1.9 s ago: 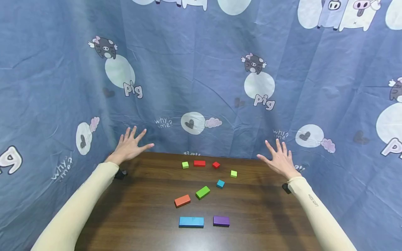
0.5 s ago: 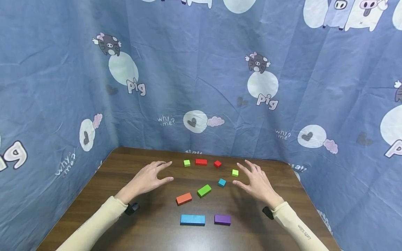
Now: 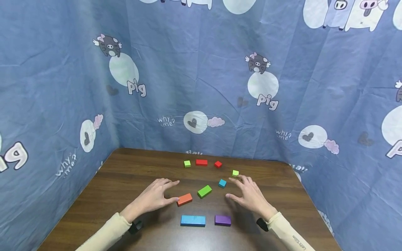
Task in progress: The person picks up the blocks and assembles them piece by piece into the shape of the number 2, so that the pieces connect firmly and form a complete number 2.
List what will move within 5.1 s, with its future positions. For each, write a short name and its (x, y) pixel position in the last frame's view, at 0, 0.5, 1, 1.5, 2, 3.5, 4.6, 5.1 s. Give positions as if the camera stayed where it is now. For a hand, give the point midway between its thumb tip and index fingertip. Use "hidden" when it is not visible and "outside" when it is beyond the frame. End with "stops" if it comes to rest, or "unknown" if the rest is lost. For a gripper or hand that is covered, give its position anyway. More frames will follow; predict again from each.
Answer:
left hand: (174, 190) (181, 207) (185, 212) (183, 215) (180, 218) (185, 213) stops
right hand: (221, 186) (215, 201) (212, 211) (203, 214) (195, 218) (199, 213) (211, 202) (217, 203)

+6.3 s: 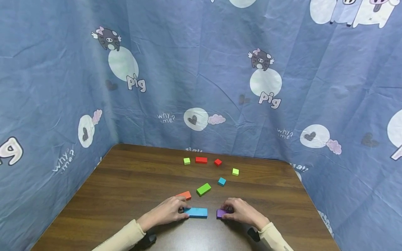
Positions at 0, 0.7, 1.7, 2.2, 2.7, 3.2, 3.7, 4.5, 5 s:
purple block: (224, 214) (220, 212) (215, 212) stops
left hand: (184, 211) (184, 211) (184, 211) (184, 211) (184, 211) (184, 209) (179, 188) (176, 195) (177, 196)
right hand: (216, 213) (212, 210) (205, 210) (201, 211) stops

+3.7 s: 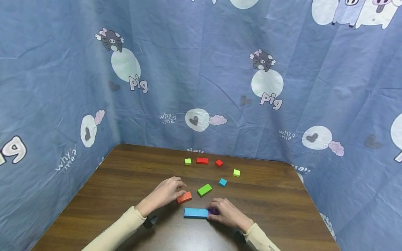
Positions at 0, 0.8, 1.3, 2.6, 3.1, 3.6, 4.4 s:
left hand: (180, 189) (177, 195) (178, 196) (182, 197) (183, 200) stops

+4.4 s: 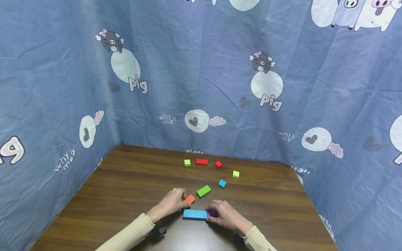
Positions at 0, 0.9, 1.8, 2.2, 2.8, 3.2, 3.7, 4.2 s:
right hand: (200, 214) (209, 192) (213, 180) (208, 181) (202, 184) (200, 187) stops

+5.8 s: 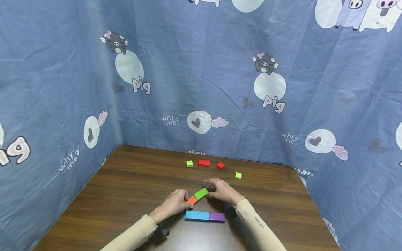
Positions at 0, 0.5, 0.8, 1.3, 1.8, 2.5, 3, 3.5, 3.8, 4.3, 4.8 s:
small blue cube: (227, 184) (227, 184) (227, 184) (227, 184) (227, 184) (224, 184) (221, 184) (216, 185) (215, 185) (214, 185) (212, 186)
right hand: (200, 187) (205, 182) (212, 178) (219, 175) (221, 180) (219, 184) (215, 184) (212, 184) (211, 184) (209, 184) (207, 184)

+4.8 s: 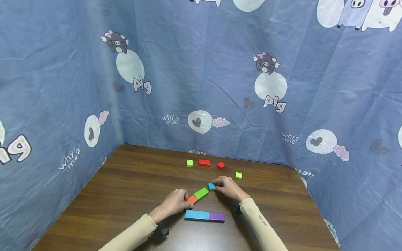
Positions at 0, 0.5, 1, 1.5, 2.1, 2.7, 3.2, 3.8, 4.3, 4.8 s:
right hand: (207, 184) (205, 185) (205, 185) (204, 187) (204, 187) (204, 186) (204, 186) (210, 183) (220, 177) (229, 172)

